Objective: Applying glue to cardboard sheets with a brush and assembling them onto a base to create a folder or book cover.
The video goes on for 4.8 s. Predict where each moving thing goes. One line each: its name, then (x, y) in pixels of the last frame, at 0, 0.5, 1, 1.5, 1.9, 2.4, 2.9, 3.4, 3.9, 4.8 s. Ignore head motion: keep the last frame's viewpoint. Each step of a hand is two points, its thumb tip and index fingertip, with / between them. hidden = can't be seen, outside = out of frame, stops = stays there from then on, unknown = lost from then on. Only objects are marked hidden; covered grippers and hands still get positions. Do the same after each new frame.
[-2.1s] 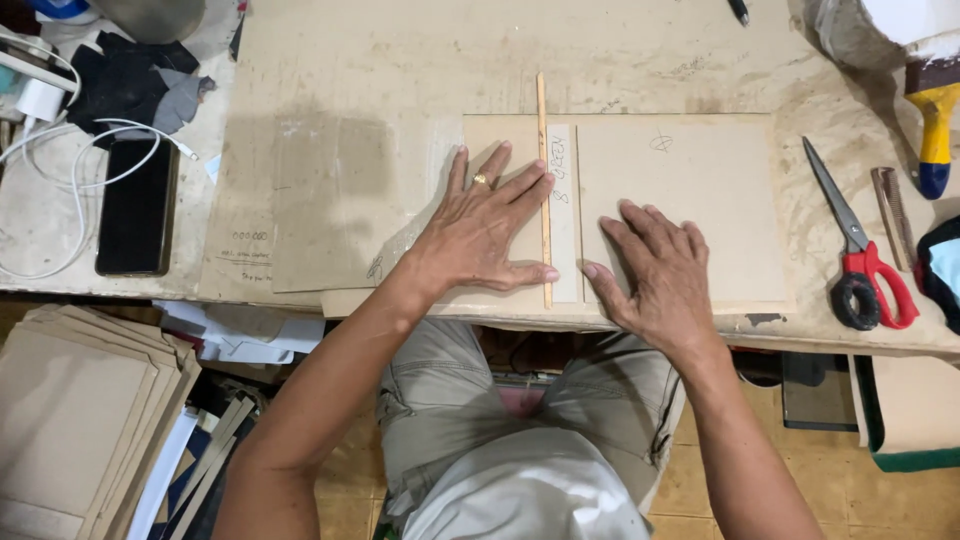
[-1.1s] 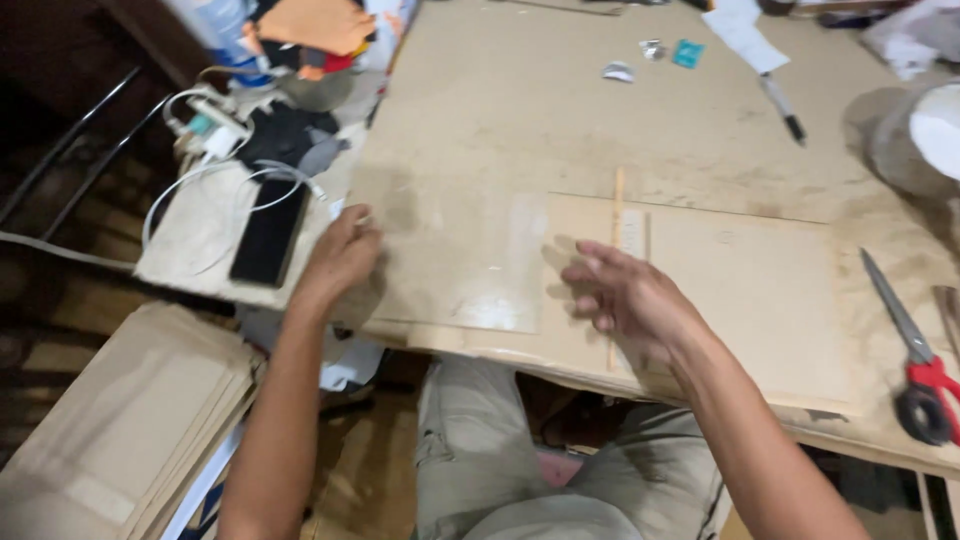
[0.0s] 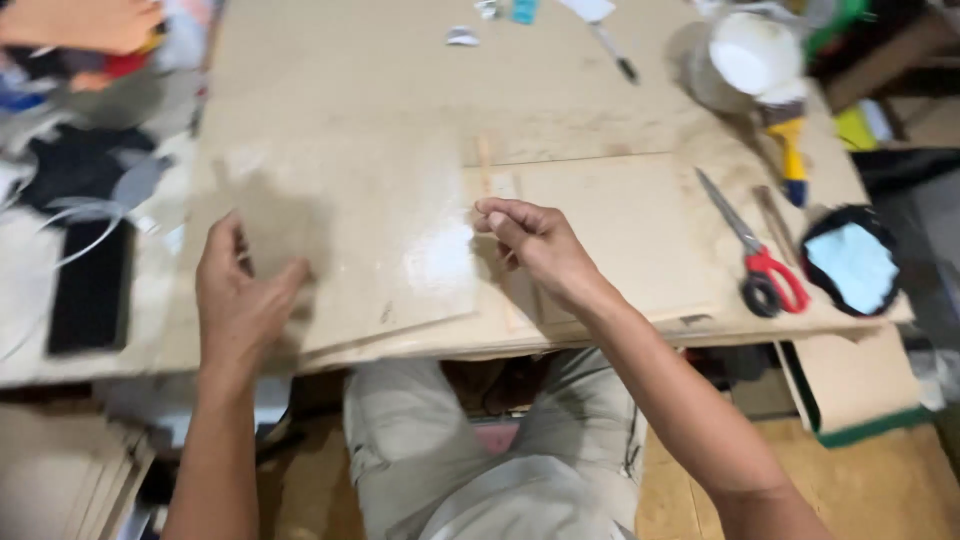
square cardboard sheet: (353, 243) (363, 253) (367, 248) (370, 242) (373, 248) (355, 240) (433, 305) (433, 306) (397, 375) (351, 264)
yellow and blue handled brush: (787, 143) (787, 135) (482, 283) (439, 269) (693, 164) (780, 118) (778, 136) stops
left hand: (303, 268)/(255, 214) (312, 262)/(278, 259) (306, 272)/(278, 235) (312, 268)/(279, 237) (312, 258)/(286, 236) (266, 268)/(248, 220) (385, 382)/(374, 384) (321, 381)/(267, 330) (274, 434)/(294, 384) (247, 273)/(239, 260)
right hand: (495, 220)/(486, 207) (822, 123)/(807, 123) (492, 287)/(474, 268) (453, 297)/(444, 286) (691, 171)/(681, 196) (783, 129)/(758, 129) (573, 250)/(550, 266) (554, 301)/(544, 288) (536, 384)/(510, 364) (521, 271)/(516, 260)

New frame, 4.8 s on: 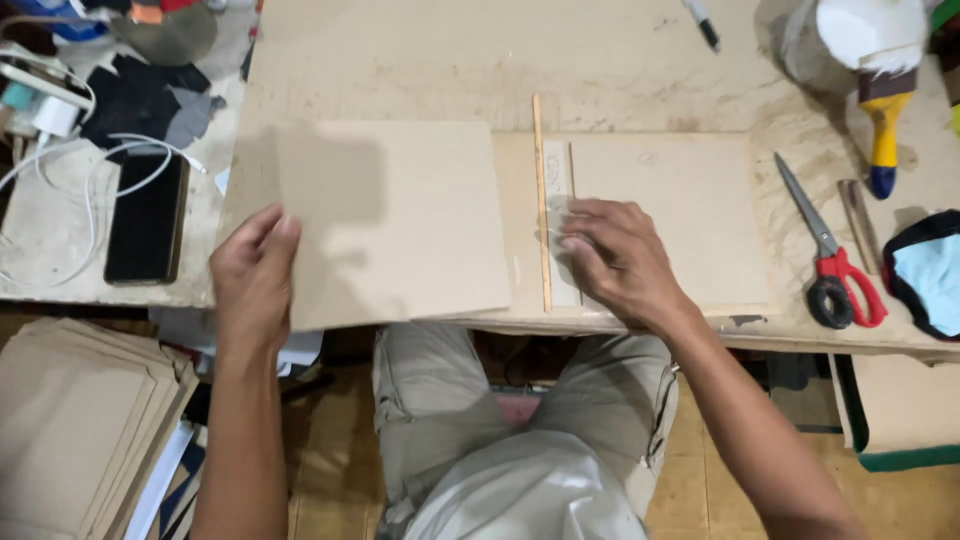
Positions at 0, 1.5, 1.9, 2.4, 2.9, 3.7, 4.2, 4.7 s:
square cardboard sheet: (391, 220) (441, 216) stops
left hand: (290, 219)/(284, 205) (382, 222)/(344, 191) stops
right hand: (566, 244)/(562, 232) (540, 252)/(540, 245) (540, 253)/(540, 246) (540, 253)/(542, 246) (540, 253)/(542, 247) (536, 242)/(532, 221) (532, 224)/(531, 199) (532, 282)/(538, 215)

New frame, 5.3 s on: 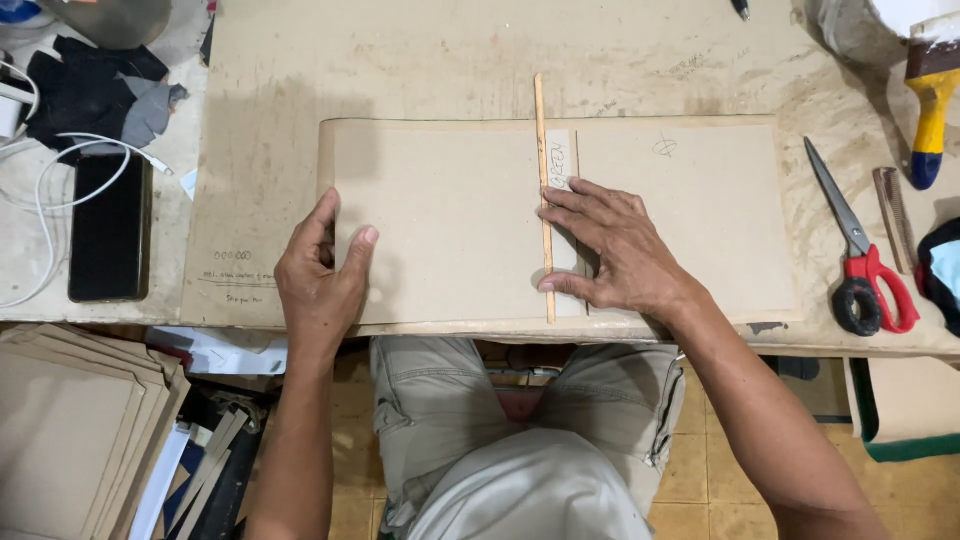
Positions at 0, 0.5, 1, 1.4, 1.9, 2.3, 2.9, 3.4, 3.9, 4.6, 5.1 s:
thin wooden stick: (545, 198) (545, 198) (545, 198) (545, 198) (545, 198) (545, 198) (545, 198) (545, 198) (545, 198) (591, 158) (625, 32)
left hand: (370, 232)/(330, 193) (371, 235)/(334, 195) (372, 232)/(336, 192) (370, 234)/(335, 194) (371, 232)/(336, 195) (372, 232)/(335, 195) (353, 236)/(324, 192) (360, 301)/(344, 222) (387, 331)/(358, 220) (550, 216)/(515, 146) (560, 182)/(546, 131)
right hand: (536, 293)/(540, 218) (542, 297)/(544, 224) (541, 296)/(546, 225) (550, 278)/(551, 226) (569, 243)/(560, 224) (561, 248)/(557, 223) (478, 299)/(481, 214) (388, 246)/(383, 180) (494, 212)/(479, 205) outside (724, 92)/(741, 64)

